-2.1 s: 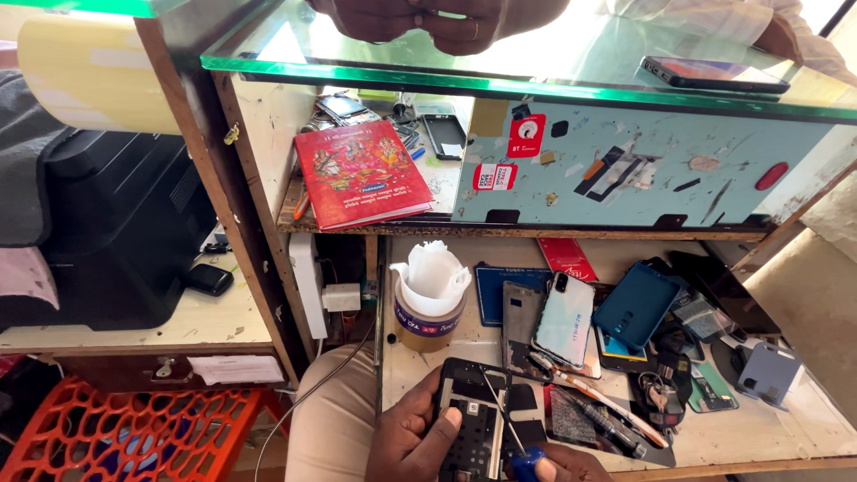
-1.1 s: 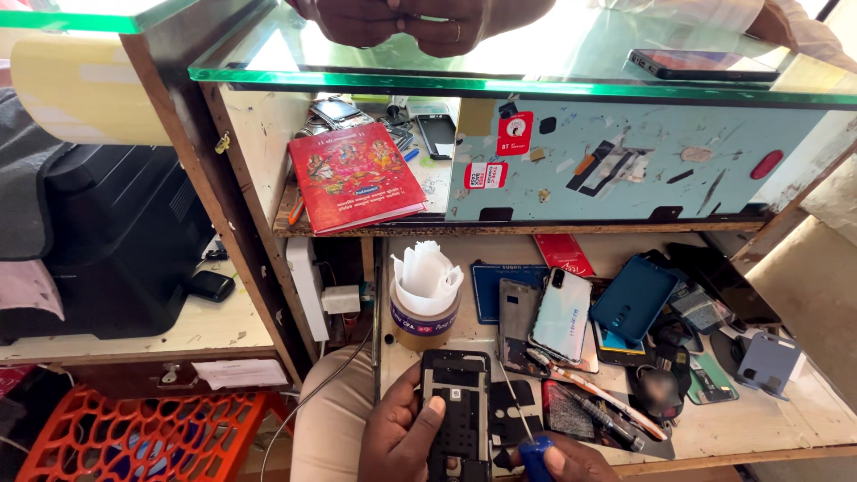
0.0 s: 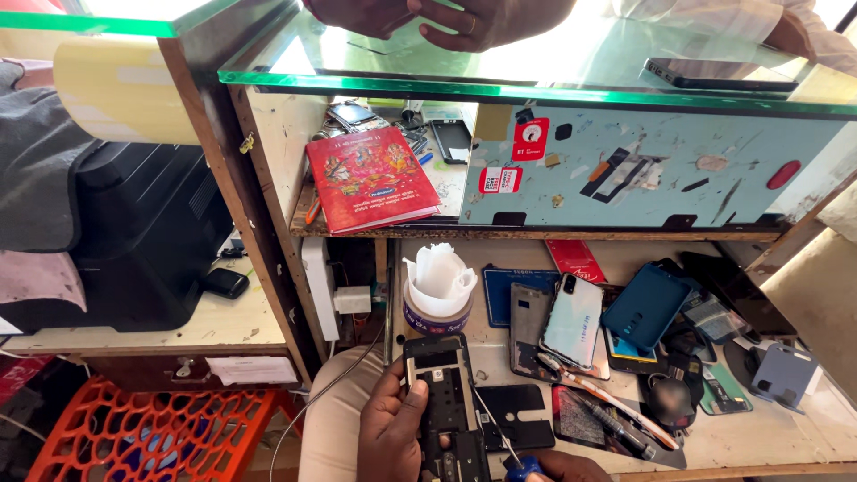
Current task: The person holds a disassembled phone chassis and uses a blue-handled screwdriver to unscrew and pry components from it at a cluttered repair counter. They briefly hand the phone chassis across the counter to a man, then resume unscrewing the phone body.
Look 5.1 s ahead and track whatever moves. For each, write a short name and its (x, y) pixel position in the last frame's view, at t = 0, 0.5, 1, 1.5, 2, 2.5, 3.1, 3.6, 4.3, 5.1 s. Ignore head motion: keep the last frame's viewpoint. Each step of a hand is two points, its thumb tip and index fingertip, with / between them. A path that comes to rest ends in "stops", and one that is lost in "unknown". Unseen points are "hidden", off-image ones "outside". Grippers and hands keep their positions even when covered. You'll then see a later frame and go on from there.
black disassembled phone chassis: (445, 412) (454, 418) (457, 416) (457, 421) (463, 425) (460, 429) (460, 429) (465, 450) (465, 439) (469, 445)
blue-handled screwdriver: (521, 469) (524, 468) (527, 467) (528, 473) (533, 472) (530, 476) (535, 475) outside outside outside
left hand: (421, 384)/(425, 352) (431, 387)/(443, 355) (434, 390)/(437, 354) (434, 392)/(439, 354) (442, 396)/(450, 360) (439, 399)/(448, 363) (441, 395)/(451, 361) (446, 407)/(457, 369) (445, 400)/(454, 363) (451, 407)/(462, 370)
right hand: (529, 469)/(516, 459) (533, 466)/(522, 461) (535, 466)/(520, 461) (541, 470)/(523, 459) (548, 464)/(527, 462) (542, 475)/(523, 463) (551, 467)/(526, 466) (556, 480)/outside (558, 474)/outside (555, 463)/(525, 477)

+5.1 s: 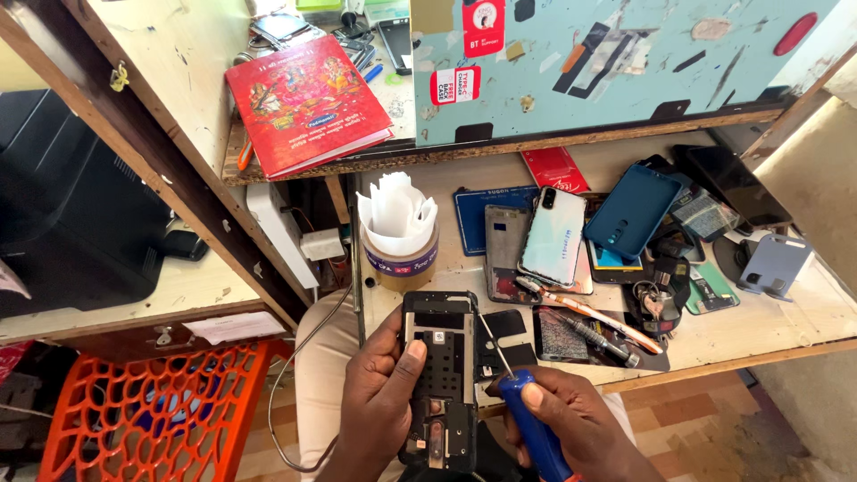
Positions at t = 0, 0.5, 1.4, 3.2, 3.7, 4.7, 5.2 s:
black disassembled phone chassis: (441, 379) (440, 381) (444, 386) (417, 338) (432, 337) (297, 313) (462, 284)
blue-handled screwdriver: (526, 407) (526, 403) (523, 404) (500, 389) (520, 356) (450, 293) (605, 292)
left hand: (418, 346)/(429, 306) (419, 348)/(427, 303) (424, 357)/(431, 306) (397, 302)/(407, 265) (408, 335)/(436, 309) (252, 378)/(229, 354) (351, 347)/(408, 312)
right hand: (528, 383)/(503, 396) (531, 383)/(503, 392) (528, 384)/(504, 396) (505, 398)/(492, 389) (504, 366)/(500, 348) (424, 281)/(441, 262) (581, 269)/(593, 254)

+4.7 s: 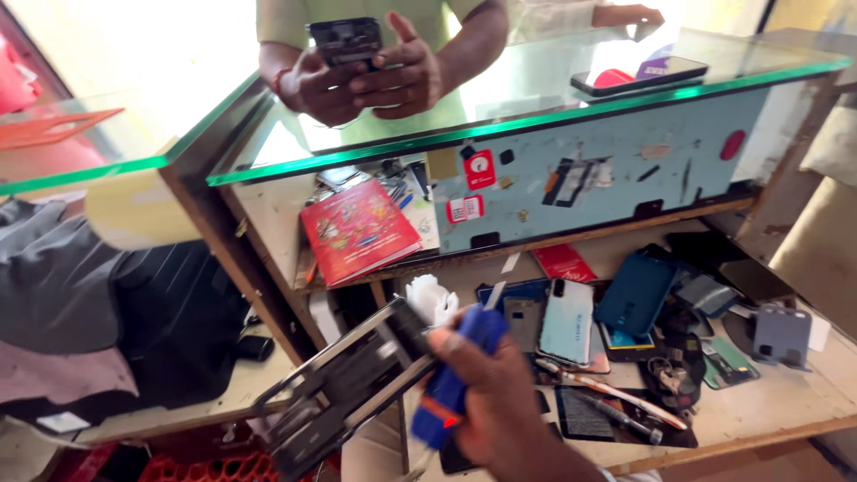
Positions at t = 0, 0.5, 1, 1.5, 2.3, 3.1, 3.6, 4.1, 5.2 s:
black disassembled phone chassis: (345, 386) (479, 348) (478, 347) (483, 414) (493, 384) (509, 390) (536, 404) (546, 406) (547, 370)
blue-handled screwdriver: (466, 351) (596, 344) (613, 405) (593, 413) (583, 385) (599, 392) (610, 391) (624, 390) (621, 371)
black smartphone with working screen: (345, 43) (345, 43) (345, 43) (345, 43) (377, 49) (408, 58) (472, 198) hidden (486, 370)
left hand: (304, 459)/(285, 436) (390, 407)/(438, 379) (426, 373)/(453, 367) (435, 402)/(446, 396) (350, 103)/(324, 53) (381, 54)/(374, 54) (456, 221)/(444, 207) (497, 340)/(523, 305) (501, 353)/(508, 345)
right hand: (443, 340)/(457, 327) (572, 325)/(583, 314) (623, 400)/(592, 385) (561, 414)/(568, 395) (557, 380)/(557, 361) (584, 385)/(580, 360) (609, 389)/(592, 366) (621, 400)/(596, 380) (579, 364)/(580, 351)

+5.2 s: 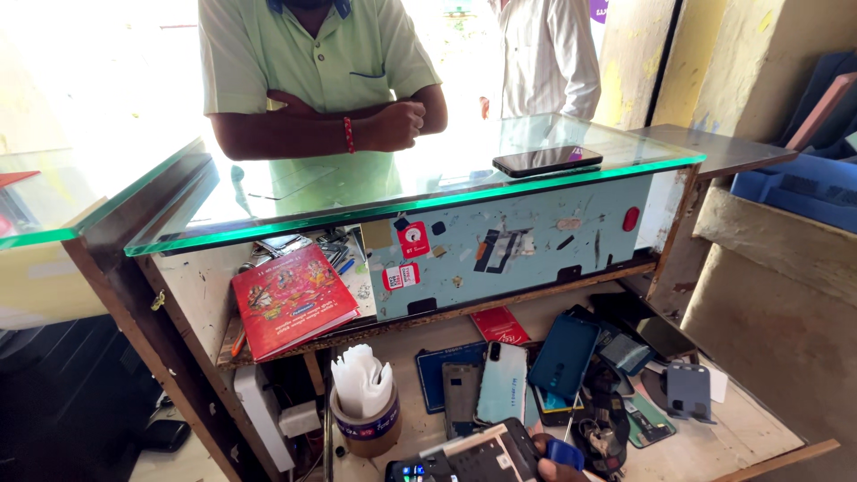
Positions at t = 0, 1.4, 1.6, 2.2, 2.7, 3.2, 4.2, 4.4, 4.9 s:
black disassembled phone chassis: (489, 458) (350, 435) (347, 438) (357, 435) (359, 446) stops
blue-handled screwdriver: (564, 454) outside outside outside outside outside outside outside outside
black smartphone with working screen: (419, 470) outside stops
left hand: (436, 447)/(445, 434) (291, 480)/(334, 457) (300, 481)/(344, 454) outside/(350, 458) outside/(350, 470) (304, 479)/(346, 470) stops
right hand: (521, 449)/(522, 433) outside outside outside outside outside outside outside outside

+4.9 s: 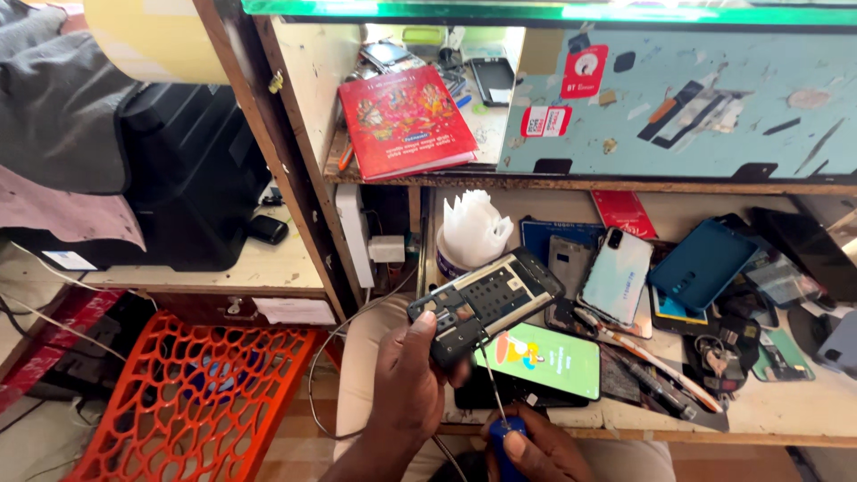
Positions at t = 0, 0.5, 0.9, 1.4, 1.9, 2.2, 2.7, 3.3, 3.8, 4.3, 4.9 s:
black disassembled phone chassis: (485, 305) (482, 311) (480, 313) (468, 320) (461, 324) (478, 329) (512, 350) (527, 368) (529, 367) (528, 355) (532, 371)
blue-handled screwdriver: (508, 436) (511, 438) (519, 427) (527, 426) (529, 425) (525, 423) (509, 434) (509, 438) stops
left hand: (424, 315)/(465, 319) (421, 320)/(461, 325) (418, 319)/(458, 326) (400, 321)/(438, 326) (390, 326)/(421, 322) (414, 330)/(451, 339) (477, 366)/(487, 367) (494, 380)/(515, 370) (496, 384)/(517, 373) (493, 378)/(505, 373) (492, 384)/(498, 387)
right hand: (515, 440)/(488, 434) (519, 444)/(492, 438) (526, 430)/(502, 423) (535, 428)/(509, 421) (538, 423)/(511, 420) (535, 422)/(508, 419) (515, 438)/(495, 430) stops

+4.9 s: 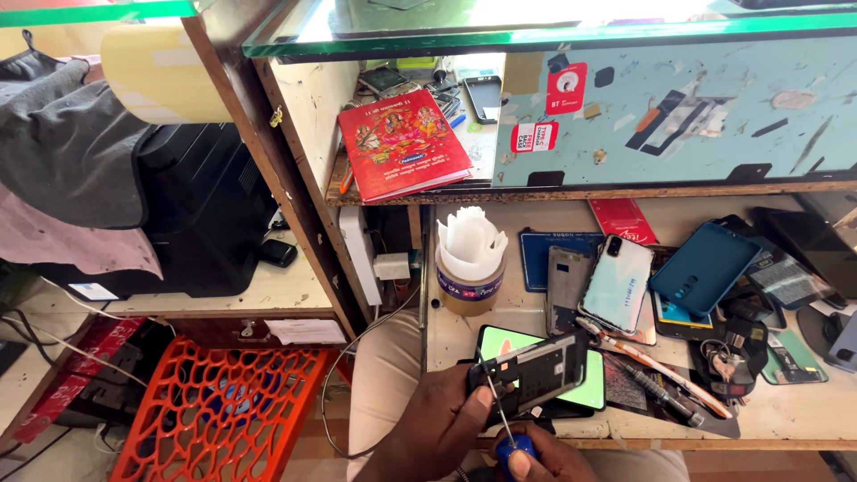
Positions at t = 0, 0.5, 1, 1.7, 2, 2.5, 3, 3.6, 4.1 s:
black disassembled phone chassis: (525, 376) (526, 393) (521, 392) (517, 376) (521, 376) (518, 376) (513, 378) (504, 379) (501, 384)
blue-handled screwdriver: (516, 451) (513, 456) (514, 451) (514, 445) (518, 445) (510, 451) (525, 449) (539, 443) (545, 441)
left hand: (485, 390)/(493, 394) (481, 383)/(486, 403) (478, 383)/(488, 399) (474, 378)/(490, 383) (476, 379)/(491, 384) (472, 377)/(485, 394) (462, 379)/(488, 387) (457, 392)/(477, 383) (451, 393)/(468, 382)
right hand: (517, 452)/(503, 441) (517, 457)/(501, 456) (516, 455)/(502, 451) (515, 444)/(504, 437) (520, 444)/(507, 438) (509, 452)/(497, 447) (530, 449)/(510, 444) (548, 438)/(521, 438) (553, 433)/(525, 436)

